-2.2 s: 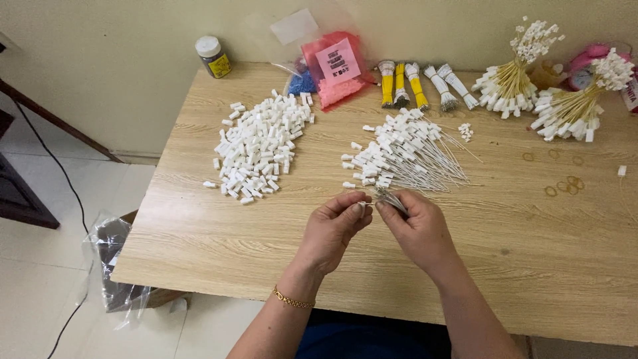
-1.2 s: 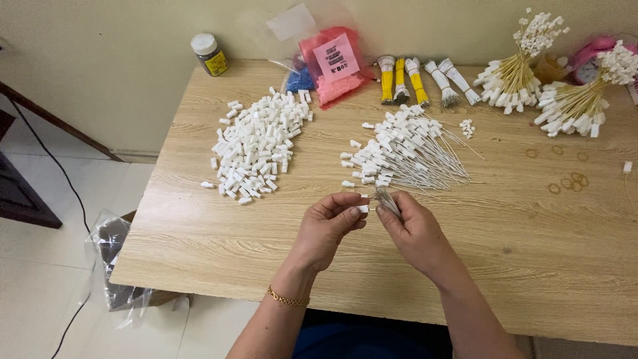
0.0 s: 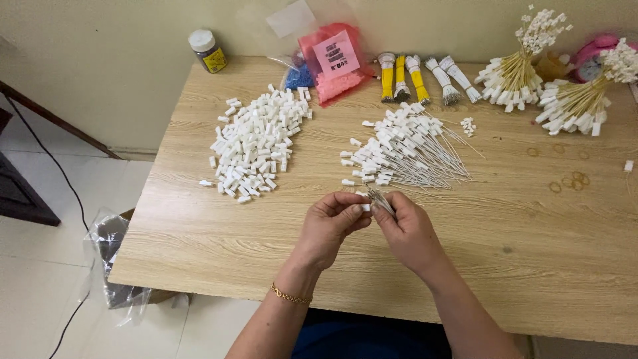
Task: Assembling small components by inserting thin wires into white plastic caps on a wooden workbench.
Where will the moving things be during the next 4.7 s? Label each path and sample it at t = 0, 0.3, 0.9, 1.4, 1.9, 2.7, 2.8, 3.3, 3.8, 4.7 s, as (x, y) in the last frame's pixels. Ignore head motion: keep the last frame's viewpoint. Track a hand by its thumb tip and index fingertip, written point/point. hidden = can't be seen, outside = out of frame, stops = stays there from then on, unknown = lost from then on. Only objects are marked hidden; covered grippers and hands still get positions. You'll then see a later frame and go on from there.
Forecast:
bundle of thin wires: (383, 202) (416, 193) (412, 185) (396, 196) (395, 202) (393, 204) (392, 204) (389, 205) stops
white plastic cap: (365, 207) (369, 198) (347, 205) stops
white plastic cap: hidden hidden hidden hidden (358, 192) (360, 200) (361, 200) (363, 202) stops
left hand: (360, 208)/(361, 200) (366, 199)/(365, 190) (276, 171)/(269, 160) (269, 170)/(272, 164) (353, 192)/(353, 180) (352, 198)/(354, 189) (351, 199)/(353, 189) (354, 201)/(356, 191) stops
right hand: (376, 207)/(378, 217) (409, 193)/(407, 202) (406, 189)/(405, 203) (383, 199)/(380, 200) (381, 208)/(380, 219) (381, 208)/(382, 225) (382, 208)/(384, 227) (378, 209)/(382, 228) (372, 203)/(377, 221) (376, 211)/(374, 220)

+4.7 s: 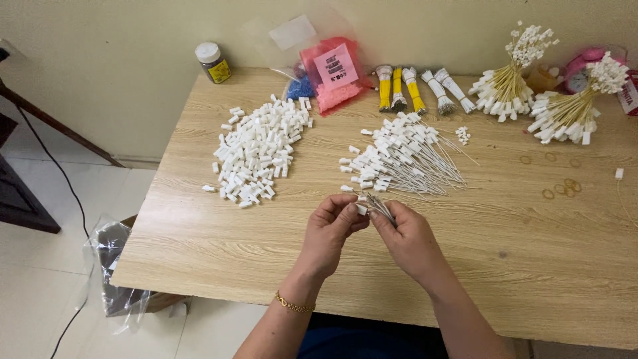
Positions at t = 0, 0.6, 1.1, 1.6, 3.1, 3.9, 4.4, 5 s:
bundle of thin wires: (381, 208) (379, 209) (382, 211) (378, 214) (387, 194) (375, 205) (368, 215) (371, 212)
left hand: (353, 206)/(355, 199) (352, 206)/(353, 199) (348, 203)/(350, 199) (353, 207)/(353, 204) (300, 193)/(289, 185) (290, 215)/(289, 207) (352, 219)/(351, 216) (354, 217)/(353, 221)
right hand: (373, 214)/(371, 223) (374, 219)/(374, 220) (379, 219)/(380, 216) (371, 223)/(375, 223) (384, 205)/(387, 213) (374, 209)/(373, 219) (365, 219)/(367, 232) (363, 217)/(359, 222)

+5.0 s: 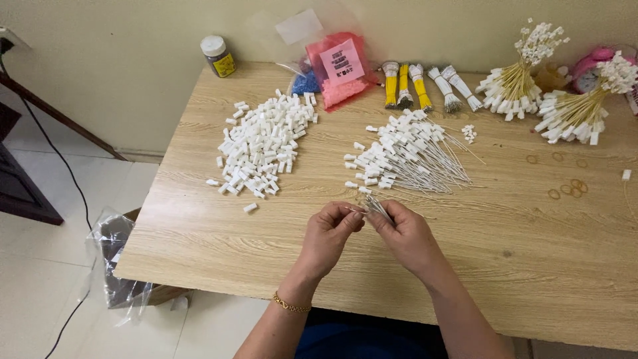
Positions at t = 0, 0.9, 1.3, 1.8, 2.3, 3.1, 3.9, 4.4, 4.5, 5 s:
bundle of thin wires: (378, 208) (382, 209) (387, 206) (391, 205) (388, 205) (385, 209) (378, 209) (375, 207) stops
left hand: (359, 213)/(358, 217) (359, 210)/(359, 210) (359, 212)/(355, 200) stops
right hand: (369, 213)/(365, 218) (368, 216)/(369, 211) (377, 211)/(378, 215) (380, 215)/(381, 217) (378, 215)/(380, 217) (374, 218)/(379, 219) (374, 216)/(375, 220) (370, 216)/(370, 221) (369, 211)/(366, 220) (371, 211)/(373, 216)

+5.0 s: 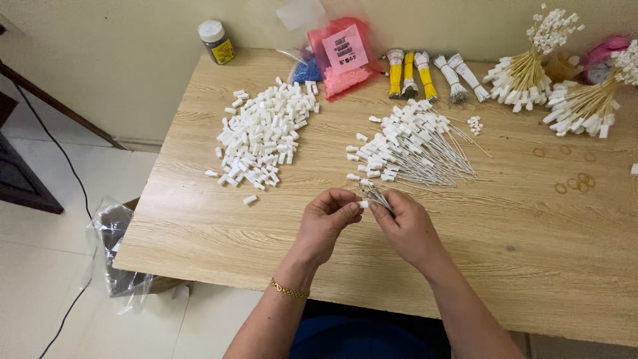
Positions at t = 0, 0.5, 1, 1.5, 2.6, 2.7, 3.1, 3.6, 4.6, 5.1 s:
bundle of thin wires: (379, 198) (405, 183) (392, 190) (392, 202) (393, 201) (393, 201) (391, 204) (373, 206) (370, 209) (419, 181)
white plastic cap: (250, 199) hidden hidden hidden (357, 200) (358, 201) (358, 204) hidden hidden hidden
left hand: (357, 206)/(353, 195) (274, 197)/(265, 186) (289, 200)/(286, 191) (358, 197)/(361, 195) (349, 185)/(364, 193) (349, 186)/(363, 194) (351, 188)/(363, 197) (348, 191)/(358, 199) (353, 198)/(354, 221) (352, 200)/(349, 187)
right hand: (375, 206)/(376, 210) (393, 193)/(394, 205) (386, 193)/(385, 207) (382, 200)/(378, 205) (374, 206)/(379, 204) (379, 205)/(382, 202) (379, 208)/(381, 204) (368, 214)/(371, 206) (366, 214)/(369, 216) (412, 180)/(411, 191)

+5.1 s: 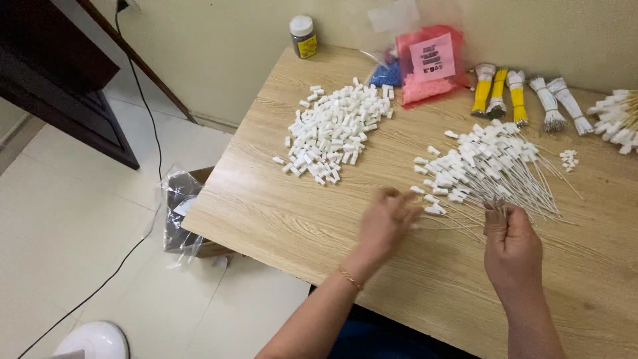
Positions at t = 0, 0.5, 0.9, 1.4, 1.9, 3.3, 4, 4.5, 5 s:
bundle of thin wires: (500, 209) (459, 222) (455, 221) (464, 224) (463, 226) (454, 223) (449, 222) (446, 222) (453, 222)
white plastic cap: hidden hidden (364, 189) (420, 203) (420, 211) (432, 217) hidden hidden hidden
left hand: (416, 213)/(414, 199) (323, 180)/(318, 178) (361, 200)/(364, 183) (423, 211)/(421, 194) (414, 201)/(417, 195) (428, 209)/(418, 214) (430, 211)/(418, 213) (424, 207)/(414, 210) (422, 201)/(416, 207)
right hand: (494, 207)/(488, 218) (444, 222)/(446, 220) (444, 224)/(442, 222) (450, 225)/(445, 228) (452, 223)/(448, 234) (446, 218)/(445, 228) (446, 228)/(442, 228) (438, 226)/(437, 225) (440, 224)/(438, 221)

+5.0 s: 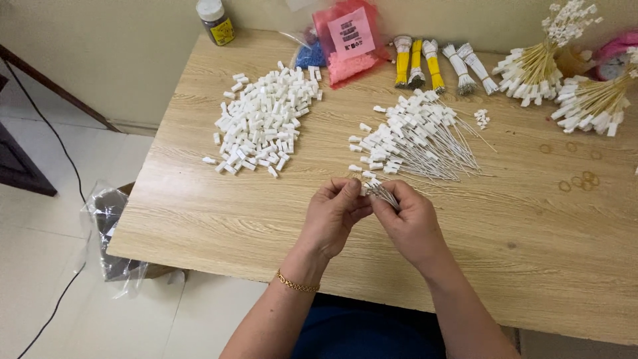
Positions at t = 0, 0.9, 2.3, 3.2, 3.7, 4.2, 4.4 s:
bundle of thin wires: (385, 195) (413, 199) (400, 203) (383, 209) (378, 210) (383, 204) (381, 204)
left hand: (356, 181)/(353, 187) (333, 170)/(331, 178) (358, 184)/(360, 187) (363, 186)/(362, 195) (365, 185)/(362, 193) (368, 185)/(363, 190) (368, 183)/(365, 189)
right hand: (374, 200)/(371, 198) (396, 199)/(396, 196) (383, 208)/(384, 204) (370, 209)/(372, 199) (371, 212)/(371, 207) (376, 200)/(375, 200) (373, 202)/(373, 203)

